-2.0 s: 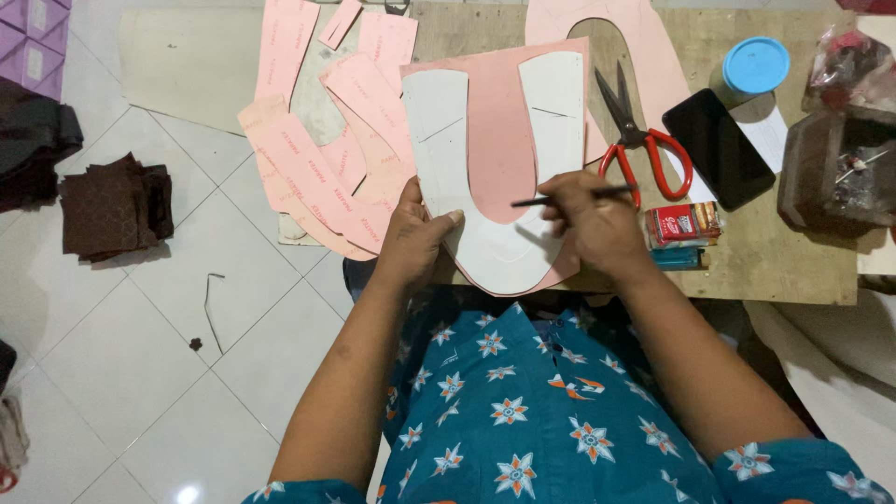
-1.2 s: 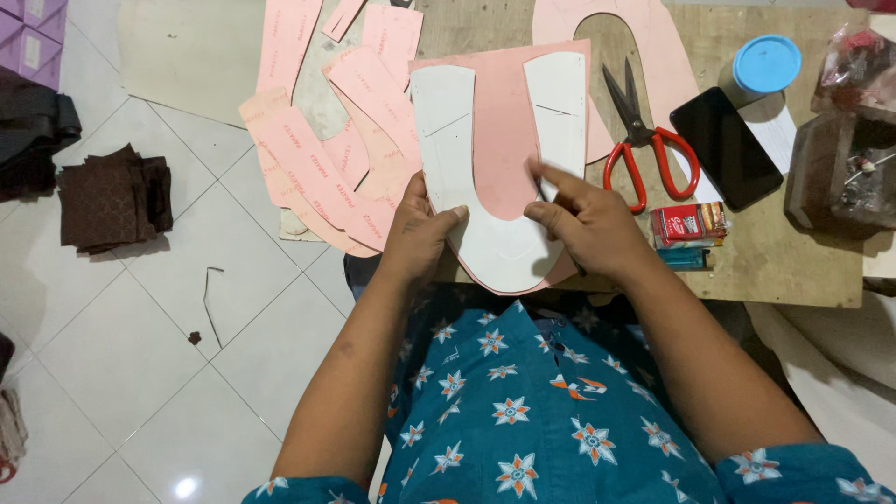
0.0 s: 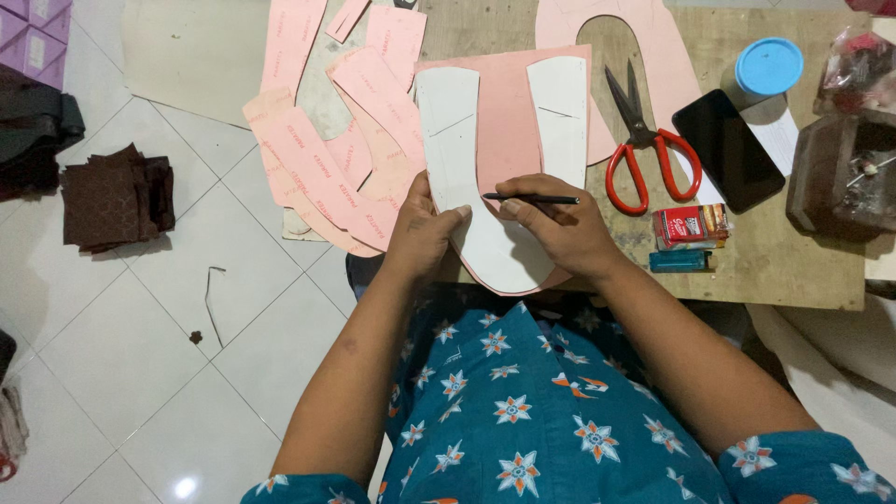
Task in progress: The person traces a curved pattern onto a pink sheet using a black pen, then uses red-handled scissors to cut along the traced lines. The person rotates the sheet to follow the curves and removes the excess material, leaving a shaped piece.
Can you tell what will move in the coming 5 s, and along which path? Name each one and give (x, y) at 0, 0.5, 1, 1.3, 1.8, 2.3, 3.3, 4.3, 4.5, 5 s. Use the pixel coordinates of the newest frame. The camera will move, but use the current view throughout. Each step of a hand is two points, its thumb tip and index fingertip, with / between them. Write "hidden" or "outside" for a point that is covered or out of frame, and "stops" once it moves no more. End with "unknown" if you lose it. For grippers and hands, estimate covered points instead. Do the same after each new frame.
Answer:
black pen: (532, 197) (534, 199) (547, 210) (565, 205) (593, 182) (586, 187) (628, 162) (627, 195) (651, 185) (815, 164)
white U-shaped template: (504, 256) (505, 256) (508, 257) (510, 257) (512, 256) (511, 256) (510, 257) (525, 268) (547, 258) (660, 181)
pink sheet with traced outline: (507, 165) (506, 166) (508, 170) (508, 171) (508, 170) (509, 171) (508, 169) (512, 184) (515, 173) (468, 132)
left hand: (464, 212)/(453, 169) (464, 211)/(452, 167) (466, 212)/(450, 163) (466, 212)/(450, 164) (466, 212)/(450, 164) (467, 212)/(450, 161) (465, 210)/(450, 163) (461, 206)/(460, 184) (443, 202)/(457, 181) (405, 189)/(420, 167)
right hand: (510, 210)/(503, 192) (511, 212)/(502, 195) (521, 222)/(515, 211) (537, 219)/(536, 209) (562, 192)/(560, 183) (556, 198)/(557, 187) (605, 171)/(605, 154) (572, 208)/(582, 202) (594, 192)/(601, 187) (745, 141)/(755, 139)

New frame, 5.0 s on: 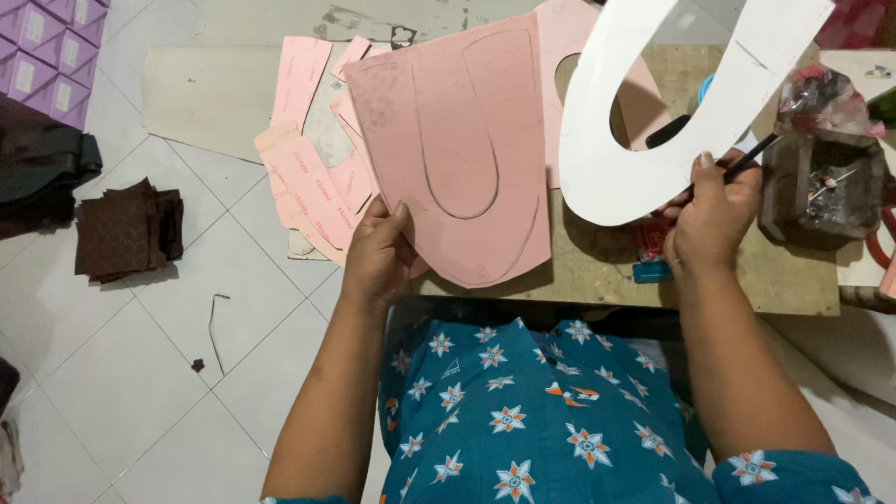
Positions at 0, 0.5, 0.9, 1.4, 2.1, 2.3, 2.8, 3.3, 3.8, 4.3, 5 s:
black pen: (736, 165) (592, 197) (578, 206) (646, 249) (646, 249) (646, 249) (646, 249) (646, 249) (646, 249) hidden hidden
white U-shaped template: (619, 188) (538, 280) (537, 293) stops
pink sheet with traced outline: (456, 154) (437, 129) (443, 132) (491, 130) (519, 160) (510, 148) (472, 99) (387, 31) (470, 72) (476, 81) (509, 99)
red-handled scissors: (618, 158) (618, 158) (618, 158) (618, 158) (618, 158) (623, 159) (627, 141) (577, 231) (529, 244) (532, 243) (540, 247)
left hand: (401, 205)/(414, 186) (388, 191)/(395, 173) (399, 201)/(403, 178) (425, 196)/(414, 179) (447, 208)/(457, 200) (437, 208)/(449, 199) (425, 186)/(424, 157) (407, 160)/(390, 118) (447, 187)/(436, 141) (453, 196)/(438, 149) (481, 212)/(466, 167)
right hand: (704, 157)/(713, 155) (571, 215)/(582, 204) (569, 227)/(582, 206) (612, 162)/(601, 160) (639, 130)/(644, 132) (640, 180)/(657, 166) (646, 173)/(650, 163) (592, 297)/(584, 252) (530, 273)/(522, 271) (533, 269)/(539, 284) (527, 275)/(543, 283)

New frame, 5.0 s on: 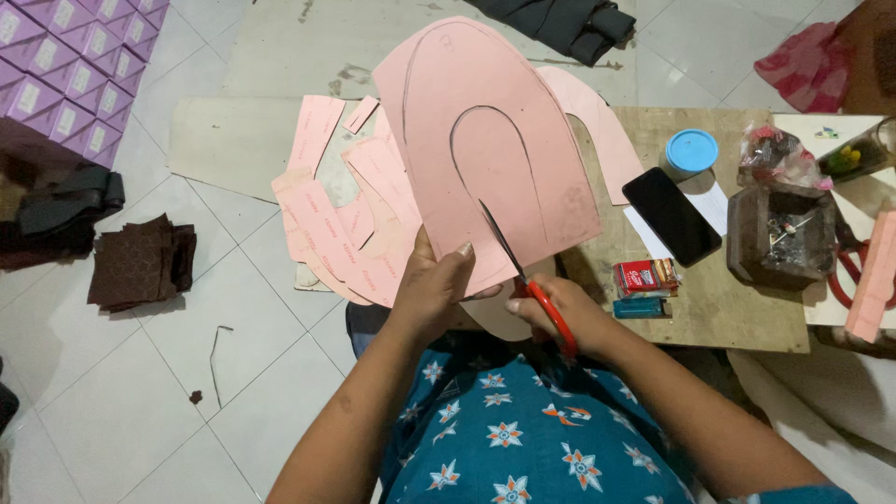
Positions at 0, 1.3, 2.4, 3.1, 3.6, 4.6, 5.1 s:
pink sheet with traced outline: (490, 154) (505, 190) (499, 199) (496, 202) (483, 212) (463, 202) (407, 215)
red-handled scissors: (524, 281) (519, 275) (503, 250) (490, 232) (478, 239) (448, 232) (395, 252)
left hand: (466, 248)/(455, 209) (471, 252)/(467, 226) (452, 225)/(454, 213) (454, 232)/(455, 221) (434, 236)/(435, 222) (417, 250)/(426, 239) (357, 287)/(361, 266)
right hand: (508, 305)/(523, 313) (509, 307)/(519, 317) (518, 308)/(509, 297) (520, 278)/(510, 285) (511, 288)/(502, 286) (491, 271)/(493, 281) (470, 267)/(460, 266)

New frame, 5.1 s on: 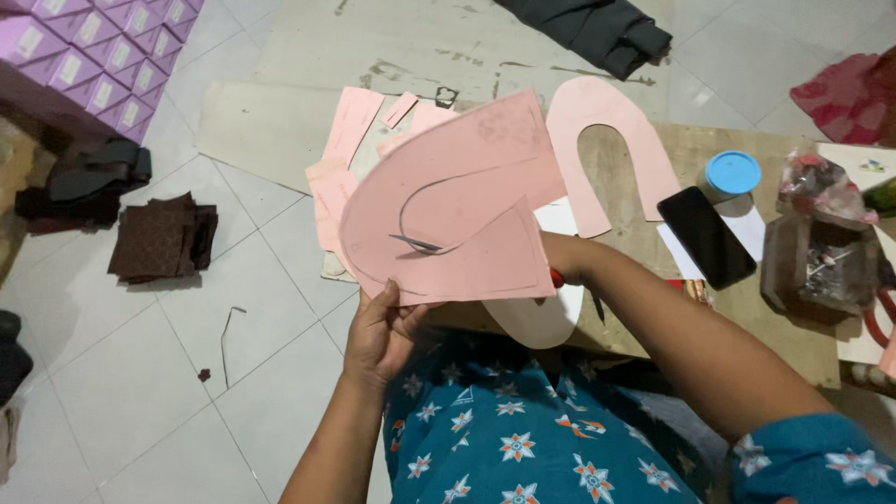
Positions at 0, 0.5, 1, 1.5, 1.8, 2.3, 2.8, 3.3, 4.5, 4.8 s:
pink sheet with traced outline: (445, 213) (332, 191) (422, 197) (414, 183) (421, 176) (446, 203) (489, 210) (496, 215) stops
red-handled scissors: (434, 249) (575, 197) (529, 166) (543, 204) (551, 216) (536, 240) (522, 253) (521, 254) (524, 257) (527, 263)
left hand: (390, 281)/(394, 260) (306, 283)/(309, 269) (399, 291)/(398, 265) (399, 278)/(398, 252) (395, 270)/(397, 243) (393, 263)/(403, 239) (436, 261)/(437, 234) (452, 272)/(457, 250) (463, 284)/(468, 264) (439, 262)/(433, 232)
right hand: (504, 271)/(492, 268) (558, 222)/(577, 216) (511, 205)/(535, 180) (535, 240)/(561, 200) (540, 255)/(573, 217) (536, 286)/(554, 240) (523, 301)/(542, 243) (522, 301)/(546, 254) (531, 290)/(549, 256) (532, 305)/(556, 261)

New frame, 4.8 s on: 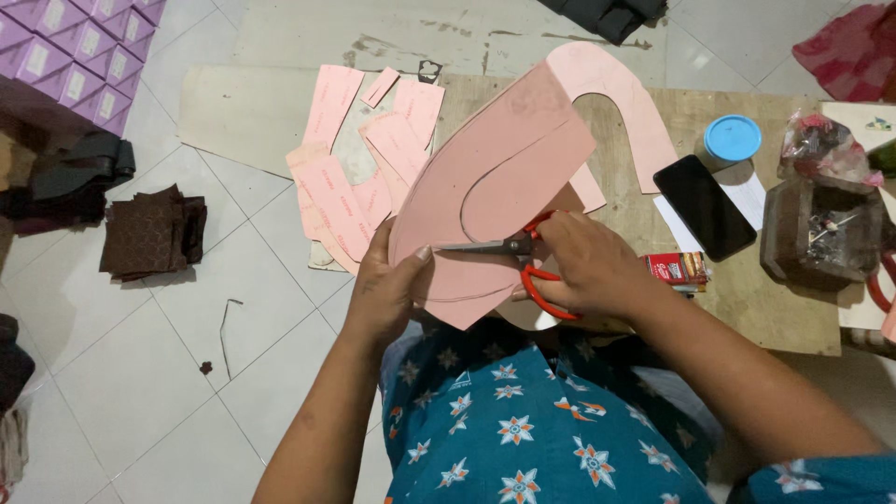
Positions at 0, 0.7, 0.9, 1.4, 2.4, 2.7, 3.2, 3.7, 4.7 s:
pink sheet with traced outline: (487, 196) (485, 207) (482, 204) (479, 203) (457, 204) (451, 207) (439, 213) (436, 221) (437, 221)
red-handled scissors: (518, 245) (516, 253) (518, 256) (513, 254) (505, 247) (503, 250) (502, 252) stops
left hand: (424, 249)/(418, 217) (427, 260)/(420, 228) (430, 263)/(420, 231) (438, 269)/(429, 242) (438, 264)/(446, 244) (437, 268)/(443, 241) (452, 273)/(450, 265) (439, 266)/(443, 254) (445, 268)/(450, 261)
right hand: (525, 289)/(548, 242) (516, 298)/(542, 251) (516, 299)/(538, 258) (518, 288)/(538, 259) (507, 288)/(529, 242) (505, 294)/(534, 254) (504, 287)/(533, 260) (509, 301)/(532, 258) (500, 305)/(526, 260)

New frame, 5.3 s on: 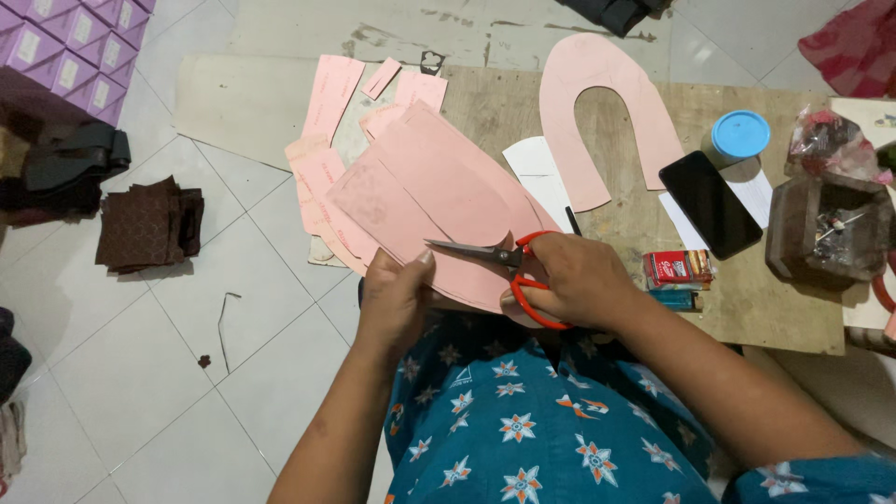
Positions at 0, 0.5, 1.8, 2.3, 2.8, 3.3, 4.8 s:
pink sheet with traced outline: (437, 210) (442, 210) (446, 211) (451, 198) (454, 198) (448, 196) (455, 201)
left hand: (424, 259)/(427, 237) (441, 257)/(446, 245) (439, 240)/(451, 231) (442, 229)/(452, 209) (442, 234)/(457, 216) (428, 218)/(432, 197) (432, 239)/(438, 223)
right hand: (509, 296)/(536, 257) (509, 296)/(536, 255) (513, 292)/(520, 265) (521, 288)/(535, 271) (522, 285)/(534, 274) (517, 289)/(532, 282) (514, 288)/(539, 286)

